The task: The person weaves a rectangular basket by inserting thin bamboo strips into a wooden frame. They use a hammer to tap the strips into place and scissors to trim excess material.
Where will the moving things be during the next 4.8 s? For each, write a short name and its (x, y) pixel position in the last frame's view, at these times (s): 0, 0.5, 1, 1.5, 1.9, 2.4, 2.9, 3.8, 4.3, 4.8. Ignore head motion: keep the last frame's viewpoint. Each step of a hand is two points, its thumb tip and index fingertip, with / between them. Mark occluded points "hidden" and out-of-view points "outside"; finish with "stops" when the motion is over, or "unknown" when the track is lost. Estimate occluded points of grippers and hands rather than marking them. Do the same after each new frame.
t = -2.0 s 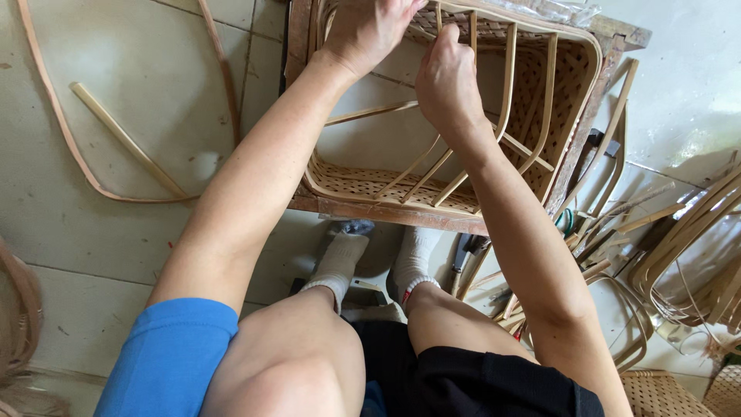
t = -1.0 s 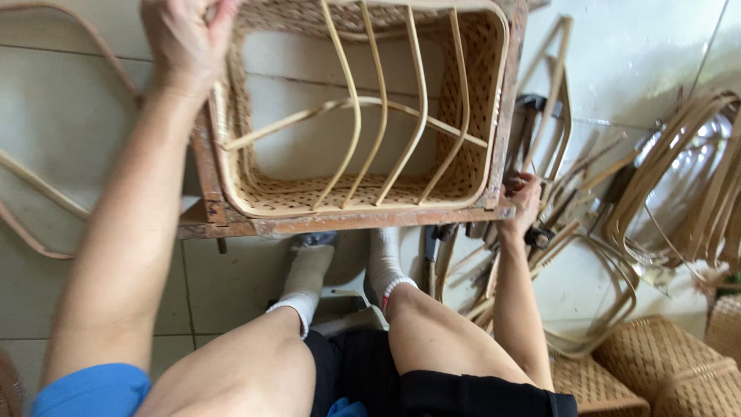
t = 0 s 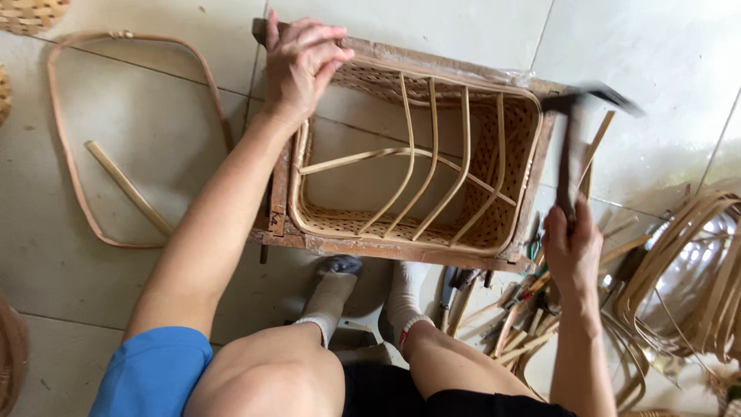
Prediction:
wooden frame with woven basket: (411, 156) (411, 150) (416, 149) (406, 152) (415, 152) (410, 154) (410, 145) (414, 142) (409, 154) (404, 154)
hammer: (572, 145) (453, 63) (459, 91) (535, 94) (578, 130) (579, 202) (516, 282) (407, 276) (339, 249) (313, 154)
left hand: (344, 56)/(347, 57) (341, 52)/(346, 56) (343, 56)/(347, 60) (341, 51)/(346, 56) (346, 52)/(348, 57) (349, 51)/(352, 52) (351, 46)/(353, 49) (345, 43)/(347, 47) (343, 46)/(344, 48) (284, 159)/(260, 118)
right hand: (558, 212)/(559, 201) (478, 142)/(487, 100) (482, 165)/(491, 124) (529, 170)/(538, 139) (554, 194)/(575, 167) (556, 256)/(573, 233) (508, 325)/(528, 308) (451, 309)/(442, 288) (398, 282)/(373, 255) (365, 211)/(351, 179)

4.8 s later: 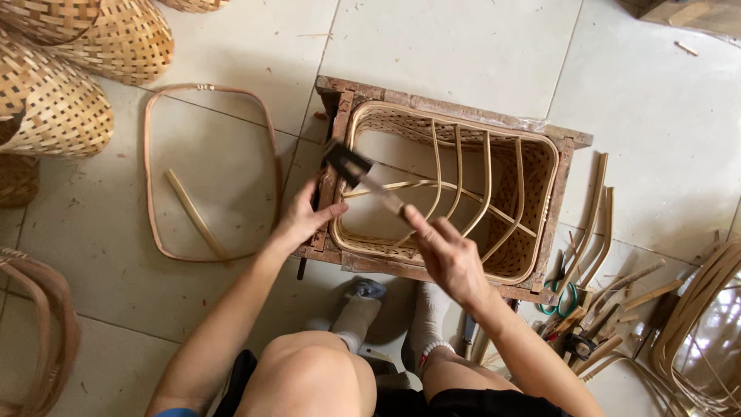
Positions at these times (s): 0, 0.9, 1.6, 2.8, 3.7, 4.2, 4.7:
wooden frame with woven basket: (445, 191) (439, 202) (439, 211) (427, 215) (427, 206) stops
hammer: (376, 188) (639, 181) (564, 241) (568, 235) stops
thin bamboo strip: (439, 188) (439, 188) (439, 188) (439, 188) (439, 188) (439, 188) (444, 219)
thin bamboo strip: (460, 190) (460, 190) (460, 190) (460, 190) (460, 190) (475, 213) (460, 227)
thin bamboo strip: (487, 197) (487, 197) (487, 197) (487, 197) (488, 213) hidden hidden
thin bamboo strip: (520, 206) (520, 206) (520, 206) (542, 212) hidden hidden hidden
left hand: (342, 195)/(321, 162) (408, 144)/(424, 103) (413, 166)/(431, 140) (410, 138)/(424, 113) (416, 126)/(416, 122) stops
right hand: (414, 238)/(406, 209) (596, 231)/(611, 226) (547, 269)/(564, 261) (523, 188)/(531, 172) (468, 154)/(467, 155) (447, 150)/(450, 158) (425, 158)/(436, 153)

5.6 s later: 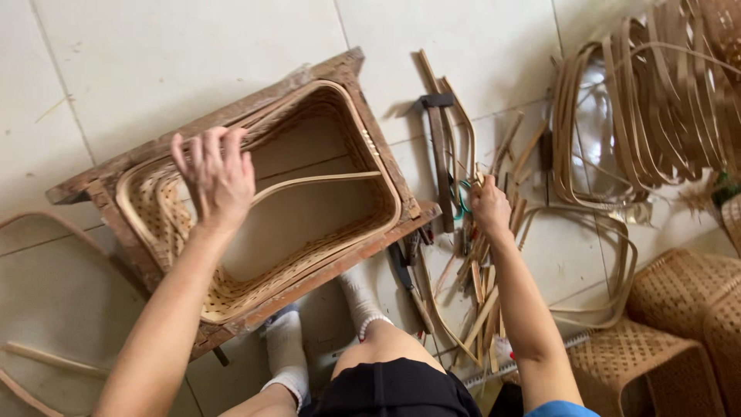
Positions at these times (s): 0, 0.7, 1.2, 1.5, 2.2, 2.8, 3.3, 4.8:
green-handled scissors: (459, 195) (459, 195) (476, 207) (490, 210) (312, 74) (312, 77) (312, 82) (288, 93)
left hand: (244, 152)/(239, 135) (250, 155)/(246, 139) (249, 160)/(256, 131) (252, 162)/(256, 137) (251, 165)/(257, 146) (256, 165)/(260, 148) (256, 166)/(260, 149) (248, 162)/(251, 142)
right hand: (476, 189)/(485, 178) (456, 207)/(471, 198) (476, 210)/(486, 204) (487, 211)/(497, 203) (344, 94)/(340, 56) (342, 99)/(333, 65) (340, 103)/(326, 67) (313, 111)/(300, 78)

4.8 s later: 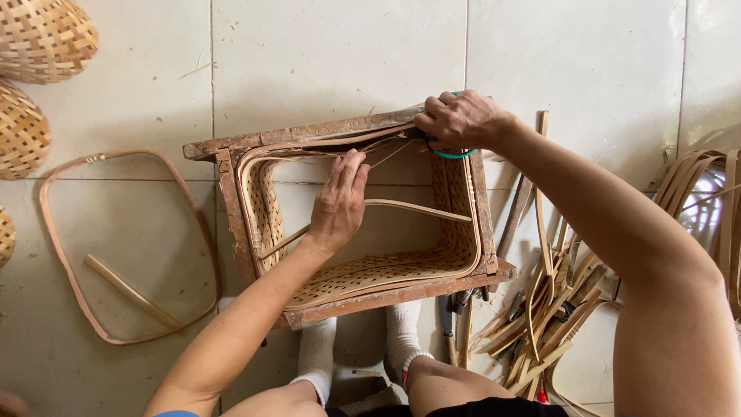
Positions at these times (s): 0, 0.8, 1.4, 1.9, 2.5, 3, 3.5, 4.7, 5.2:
green-handled scissors: (423, 132) (413, 132) (414, 131) (402, 139) (382, 139) (373, 140) (358, 142) (339, 141) (335, 143)
right hand: (423, 144)/(424, 112) (415, 141)/(412, 112) (417, 143)/(417, 108) (411, 151)/(412, 114) (391, 152)/(392, 117) (376, 153)/(383, 124) (368, 145)/(371, 125) (357, 136)/(355, 123) (350, 148)/(351, 121)

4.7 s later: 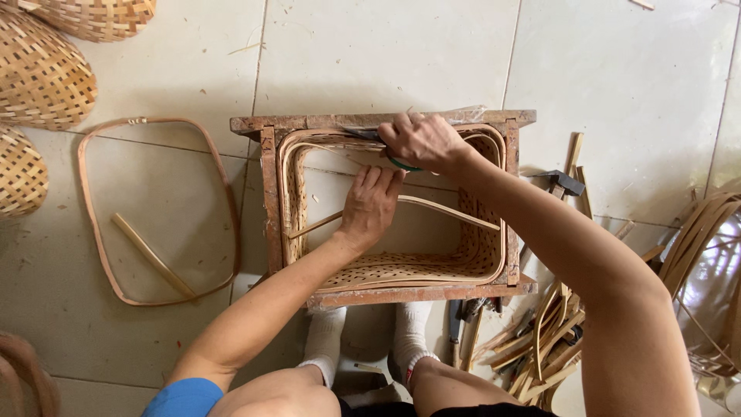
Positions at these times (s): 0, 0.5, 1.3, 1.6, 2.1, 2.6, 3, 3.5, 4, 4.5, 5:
wooden frame with woven basket: (390, 208) (393, 204) (392, 204) (392, 204) (392, 207) (390, 206) (385, 218) (382, 215) (385, 214) (390, 209) (376, 213)
green-handled scissors: (382, 139) (381, 141) (377, 140) (374, 138) (373, 140) (362, 140) (560, 130) (562, 222) stops
left hand: (390, 187)/(397, 171) (393, 189)/(398, 173) (396, 185)/(398, 172) (395, 188)/(398, 170) (394, 189)/(398, 167) (394, 192)/(399, 165) (390, 147)/(391, 151) (401, 158)/(394, 156) (400, 162)/(392, 161) (408, 152)/(403, 143) (423, 304)/(421, 276)
right hand: (396, 138)/(396, 125) (387, 148)/(393, 122) (382, 151)/(391, 121) (381, 141)/(387, 122) (382, 138)/(383, 121) (375, 135)/(374, 119) (541, 135)/(553, 134) (554, 215)/(569, 208) (497, 154)/(501, 140) (507, 154)/(506, 144) (561, 200)/(560, 192)

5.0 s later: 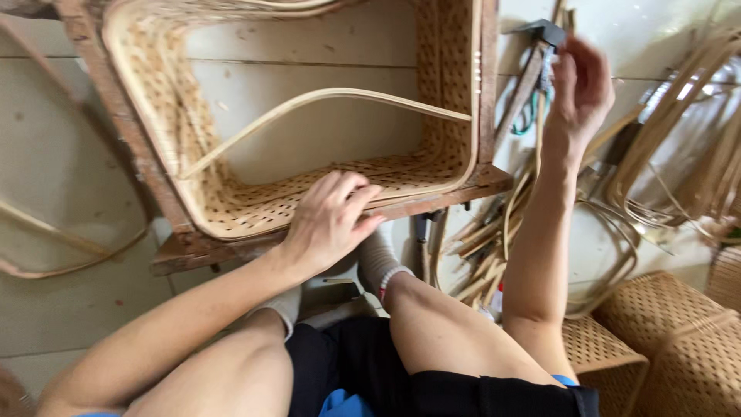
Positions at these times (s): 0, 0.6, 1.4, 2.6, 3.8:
flat bamboo strip: hidden (555, 123) (573, 112) (437, 122) (440, 78)
left hand: (381, 218)/(377, 185) (376, 227)/(380, 185) (379, 230)/(382, 190) (383, 231)/(378, 196) outside
right hand: (558, 63)/(558, 52) (550, 161)/(551, 164) (559, 146)/(578, 144) outside (519, 52)/(520, 32)

